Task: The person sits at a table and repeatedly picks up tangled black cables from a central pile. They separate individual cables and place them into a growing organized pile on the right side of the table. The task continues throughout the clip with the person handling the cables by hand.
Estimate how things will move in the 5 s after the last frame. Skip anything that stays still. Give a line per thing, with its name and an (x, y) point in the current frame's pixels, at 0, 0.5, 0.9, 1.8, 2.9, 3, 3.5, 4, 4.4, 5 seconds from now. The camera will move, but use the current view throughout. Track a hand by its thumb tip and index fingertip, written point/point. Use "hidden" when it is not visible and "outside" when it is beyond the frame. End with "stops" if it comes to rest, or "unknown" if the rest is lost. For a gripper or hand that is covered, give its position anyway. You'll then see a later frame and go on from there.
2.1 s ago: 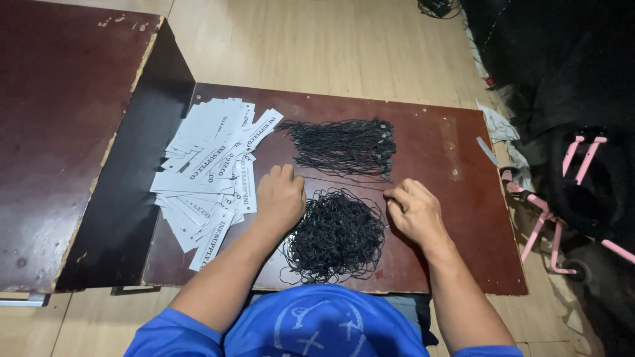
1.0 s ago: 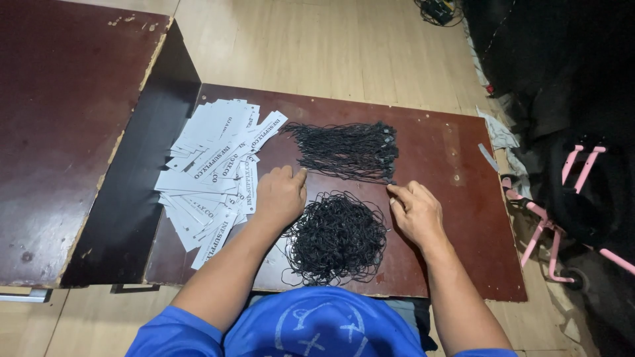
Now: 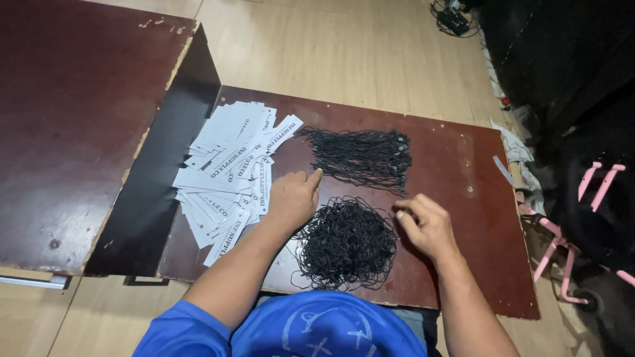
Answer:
left hand: (315, 188)/(319, 175) (314, 188)/(317, 173) (321, 186)/(318, 185) (341, 225)/(334, 217) (339, 214)/(338, 209) stops
right hand: (397, 212)/(394, 206) (384, 219)/(386, 212) (391, 214)/(389, 201) (382, 228)/(388, 227) (391, 217)/(392, 212) (389, 216)/(388, 212) (398, 212)/(390, 205) (397, 209)/(389, 203) (396, 210)/(390, 205) (398, 208)/(400, 209)

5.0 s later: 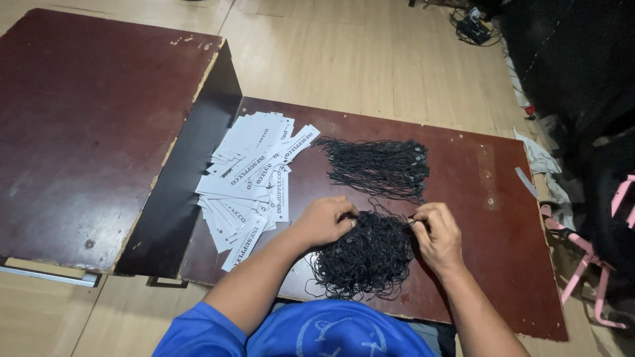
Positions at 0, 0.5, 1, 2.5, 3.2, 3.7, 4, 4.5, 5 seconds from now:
left hand: (354, 223)/(355, 216) (353, 223)/(355, 215) (353, 223)/(355, 215) (354, 222)/(355, 215) (363, 213)/(365, 199) (394, 222)/(392, 207) (384, 218)/(384, 215) (379, 216)/(381, 215) (379, 211)/(380, 212)
right hand: (414, 218)/(416, 219) (413, 220)/(407, 214) (414, 222)/(413, 216) (407, 217)/(407, 217) (415, 215)/(411, 213) (396, 206)/(396, 208) (390, 210)/(389, 209) (388, 207)/(386, 208) (391, 214)/(393, 202)

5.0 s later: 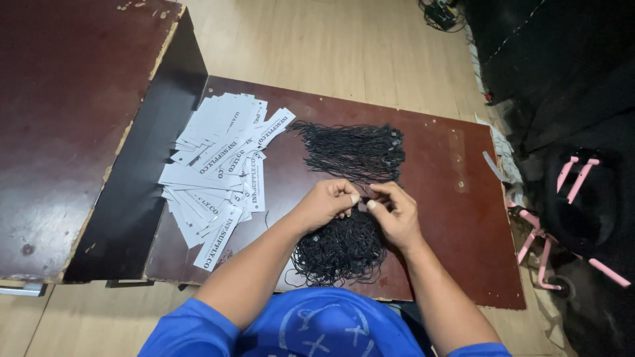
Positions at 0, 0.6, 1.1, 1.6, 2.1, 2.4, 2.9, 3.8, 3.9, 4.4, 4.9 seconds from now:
thin black cable: (363, 198) (375, 203) (374, 197) (372, 193) stops
left hand: (358, 199)/(359, 199) (367, 213)/(368, 209) (350, 188)/(351, 189) (352, 194)/(352, 193) (354, 195)/(352, 194) (353, 201)/(353, 200) (351, 199)/(350, 199) stops
right hand: (369, 201)/(371, 189) (397, 188)/(395, 191) (402, 185)/(402, 185) (393, 187)/(391, 187) stops

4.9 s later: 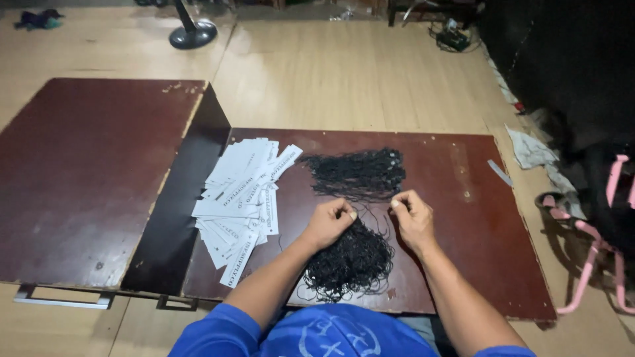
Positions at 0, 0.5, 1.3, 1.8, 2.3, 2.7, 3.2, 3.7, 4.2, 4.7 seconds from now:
right hand: (396, 202)/(394, 201) (396, 202)/(394, 201) (397, 203)/(396, 202) (395, 204)/(394, 204) (401, 203)/(400, 202) (404, 203)/(405, 202) (405, 202)/(406, 200) (408, 201)/(408, 200) (404, 202)/(405, 200) (411, 199)/(413, 198)

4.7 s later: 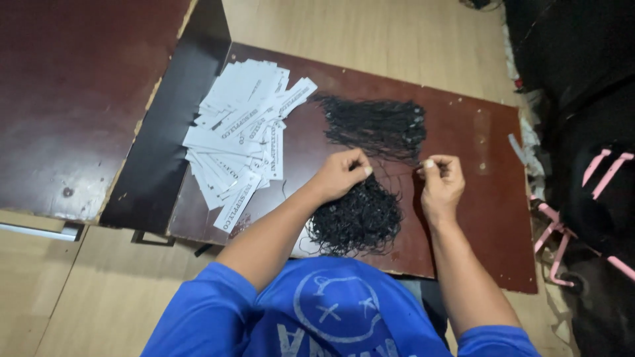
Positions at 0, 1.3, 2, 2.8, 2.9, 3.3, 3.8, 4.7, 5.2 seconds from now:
thin black cable: (394, 172) (377, 172) (377, 171) (379, 167) (380, 168) (374, 173) (372, 164) stops
left hand: (368, 171)/(368, 169) (357, 178)/(349, 179) (356, 169)/(351, 171) (357, 166)/(353, 167) (365, 175)/(359, 176) (358, 174)/(353, 174) (341, 152)/(338, 151) (319, 147)/(322, 147) (329, 156)/(330, 154)
right hand: (430, 162)/(431, 161) (398, 179)/(398, 183) (410, 175)/(408, 178) (407, 173)/(406, 173) (399, 178)/(400, 178) (398, 181)/(397, 185) (416, 168)/(416, 170) (435, 174)/(426, 170) (421, 177)/(415, 173)

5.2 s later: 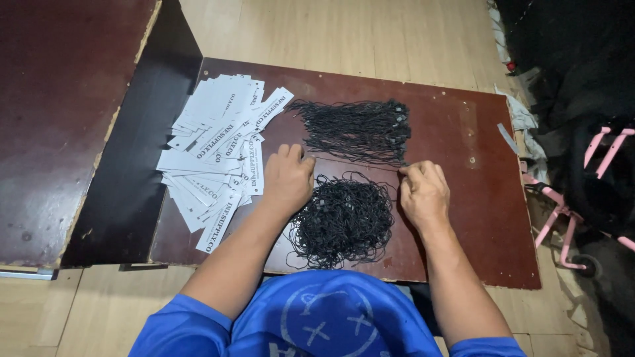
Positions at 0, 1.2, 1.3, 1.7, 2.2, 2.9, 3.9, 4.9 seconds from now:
left hand: (309, 167)/(311, 164) (346, 185)/(343, 169) (347, 181)/(340, 164) (347, 167)/(337, 153) (342, 181)/(331, 164) (329, 169)/(329, 157) (339, 193)/(336, 188) (328, 180)/(338, 177)
right hand: (408, 178)/(402, 175) (382, 182)/(375, 173) (380, 178)/(374, 167) (378, 171)/(372, 158) (391, 183)/(386, 168) (403, 169)/(415, 151) (396, 177)/(401, 168) (352, 201)/(349, 193)

